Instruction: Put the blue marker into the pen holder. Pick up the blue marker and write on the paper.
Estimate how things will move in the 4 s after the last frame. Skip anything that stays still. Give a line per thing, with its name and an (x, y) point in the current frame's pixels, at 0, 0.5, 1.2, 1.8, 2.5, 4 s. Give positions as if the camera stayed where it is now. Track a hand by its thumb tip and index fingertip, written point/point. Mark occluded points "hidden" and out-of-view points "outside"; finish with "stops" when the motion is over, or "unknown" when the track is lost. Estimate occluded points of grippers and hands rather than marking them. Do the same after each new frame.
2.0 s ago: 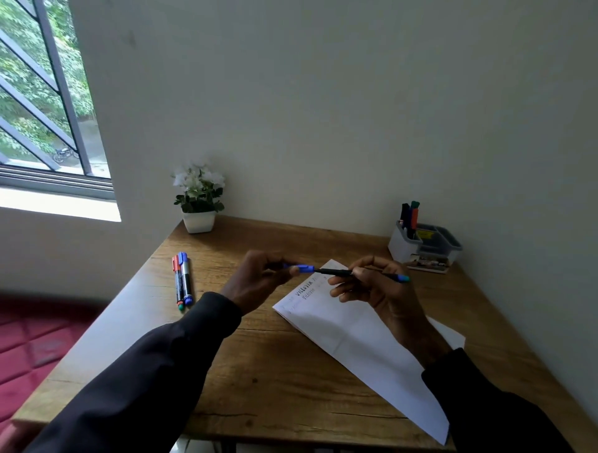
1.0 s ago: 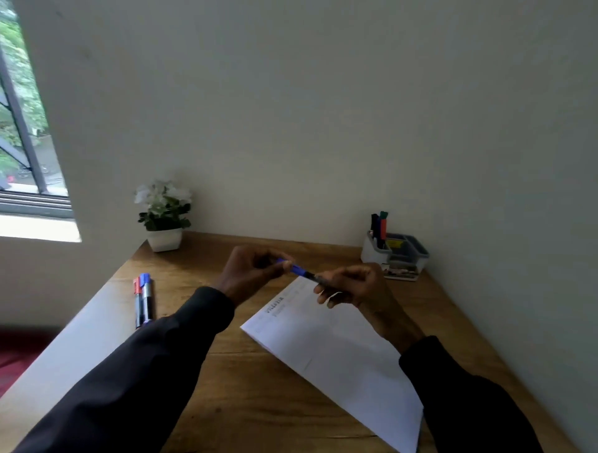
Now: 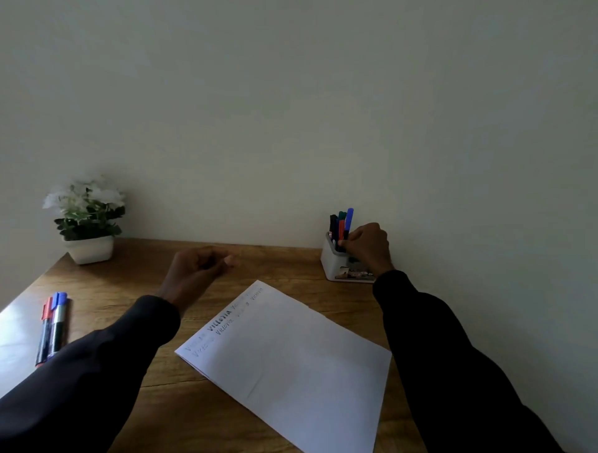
thick blue marker with white and black barrel: (58, 325) (58, 325) (58, 325) (58, 325) (58, 325) (233, 290)
left hand: (234, 260)/(237, 254) (223, 262)/(226, 255) (207, 269)/(212, 260) (142, 290)/(151, 280) outside (181, 307)/(188, 299)
right hand: (337, 244)/(347, 245) (336, 236)/(348, 243) (344, 245)/(356, 236) (231, 274)/(234, 276) (52, 322)/(63, 318) (220, 278)/(198, 297)

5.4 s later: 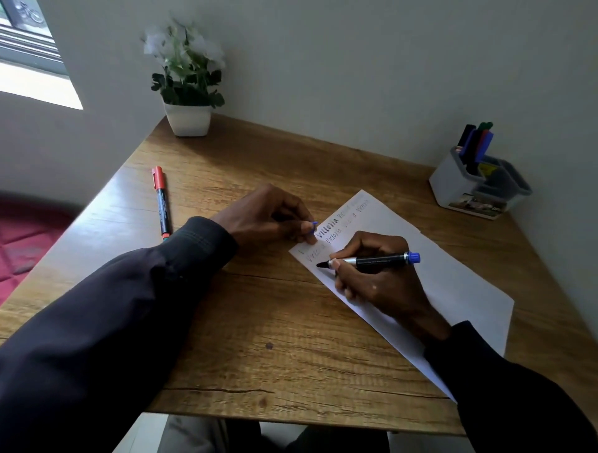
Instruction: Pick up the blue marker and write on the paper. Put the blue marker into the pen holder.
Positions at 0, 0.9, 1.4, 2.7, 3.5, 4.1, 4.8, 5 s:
thick blue marker with white and black barrel: (370, 262) (372, 259) (372, 257) (377, 256) (378, 252) (381, 252) (406, 230) (433, 220)
left hand: (312, 224)/(314, 227) (310, 226)/(313, 227) (311, 226)/(314, 227) (310, 227)/(312, 228) (310, 228)/(312, 228) (312, 227)/(313, 230) (314, 228)/(314, 231) (305, 214)/(307, 210)
right hand: (333, 258)/(337, 262) (337, 252)/(341, 260) (337, 251)/(342, 257) (341, 250)/(348, 260) (346, 244)/(351, 254) (347, 243)/(352, 254) (381, 220)/(378, 222) (415, 209)/(401, 207)

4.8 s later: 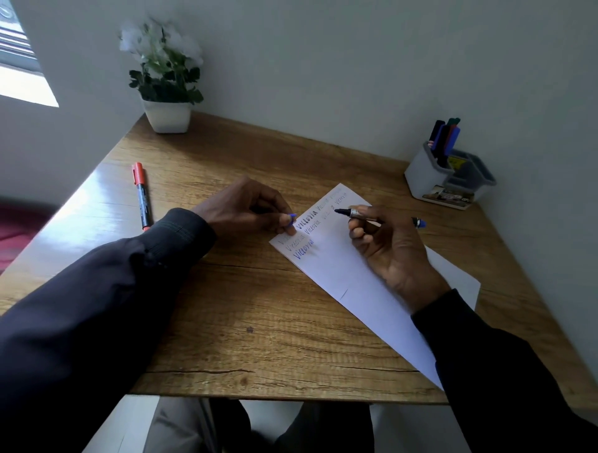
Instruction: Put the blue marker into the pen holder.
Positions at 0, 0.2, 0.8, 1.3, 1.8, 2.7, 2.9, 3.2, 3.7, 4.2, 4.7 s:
thick blue marker with white and black barrel: (377, 218) (401, 207) (400, 235) (390, 238) (369, 233) (376, 192) (364, 195) (403, 169) (485, 125) (446, 152) (444, 150)
left hand: (292, 219)/(293, 221) (282, 205)/(285, 202) (295, 220)/(298, 211) (321, 225)/(327, 218) (323, 224)/(333, 212) (332, 177)/(337, 164) (338, 174)/(337, 161) (373, 155)/(372, 147) (363, 151)/(362, 145) (347, 157)/(347, 148) (330, 154)/(330, 145)
right hand: (355, 210)/(352, 211) (385, 198)/(373, 197) (399, 232)/(381, 218) (382, 237)/(377, 224) (366, 235)/(364, 222) (375, 196)/(372, 189) (356, 206)/(356, 190) (398, 176)/(395, 169) (476, 127)/(480, 130) (440, 150)/(452, 151) (437, 152)/(456, 157)

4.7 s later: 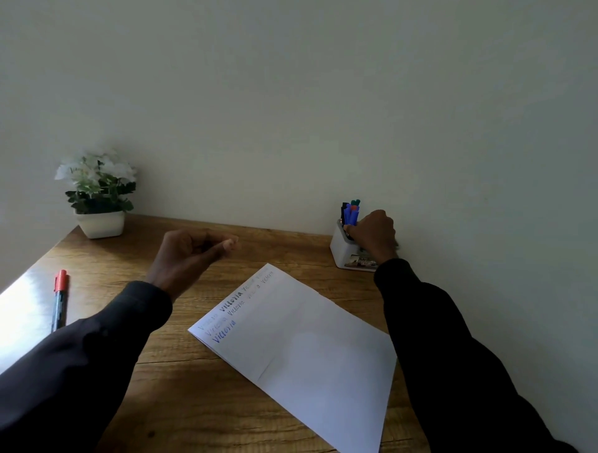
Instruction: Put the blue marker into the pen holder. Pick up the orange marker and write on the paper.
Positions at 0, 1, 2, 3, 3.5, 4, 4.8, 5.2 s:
black marker with orange cap: (59, 304) hidden (111, 293) (291, 260) (281, 297) (282, 305) stops
left hand: (234, 245)/(235, 238) (134, 270)/(137, 261) (30, 307)/(31, 288) (197, 277)/(204, 273) (211, 297)/(216, 299) stops
right hand: (345, 228)/(361, 230) (198, 273)/(201, 274) (110, 299)/(114, 297) (271, 253)/(246, 263) (250, 304)/(249, 306) (247, 308)/(249, 312) stops

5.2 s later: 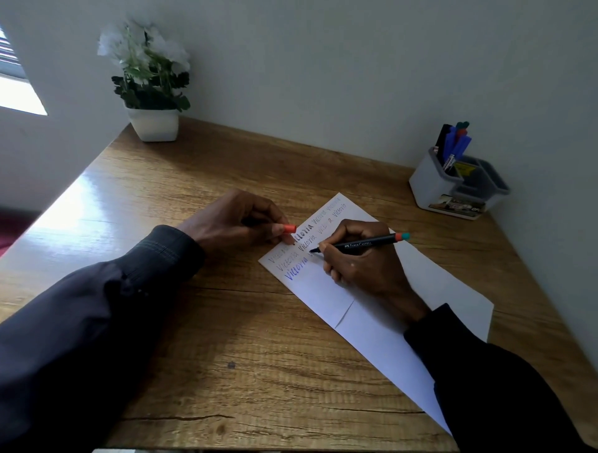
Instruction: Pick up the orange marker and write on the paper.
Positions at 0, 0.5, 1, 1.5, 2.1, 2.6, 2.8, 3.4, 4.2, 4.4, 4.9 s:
black marker with orange cap: (361, 244) (362, 242) (365, 242) (367, 241) (366, 240) (368, 239) (369, 237) (369, 236) (386, 225) (378, 227) (401, 223)
right hand: (322, 242)/(325, 250) (323, 241)/(326, 248) (324, 243)/(330, 250) (327, 240)/(333, 248) (329, 238)/(332, 246) (328, 237)/(332, 244) (330, 234)/(334, 242) (331, 233)/(333, 240) (346, 220)/(347, 223) (342, 225)/(339, 229) (384, 215)/(378, 215)

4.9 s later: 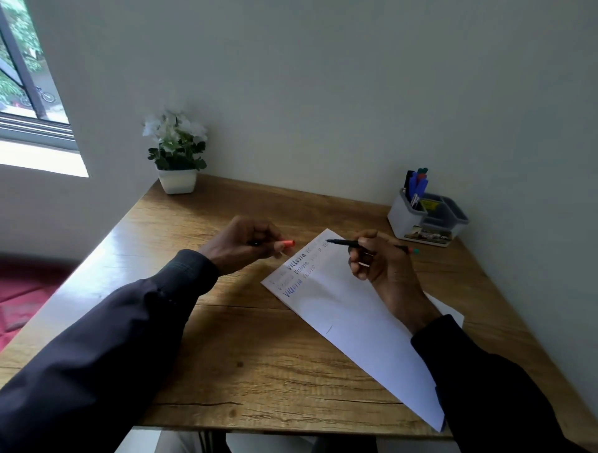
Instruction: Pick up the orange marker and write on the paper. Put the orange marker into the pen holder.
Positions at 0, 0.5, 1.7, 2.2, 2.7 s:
black marker with orange cap: (372, 246) (364, 258) (361, 232) (454, 175) (426, 195)
left hand: (281, 250)/(287, 247) (292, 247)/(299, 243) (342, 220)/(345, 209) (338, 215)/(340, 206) (324, 215)/(327, 204)
right hand: (359, 240)/(354, 240) (364, 257)/(353, 251) (358, 239)/(355, 238) (447, 177)/(451, 179) (424, 197)/(427, 200)

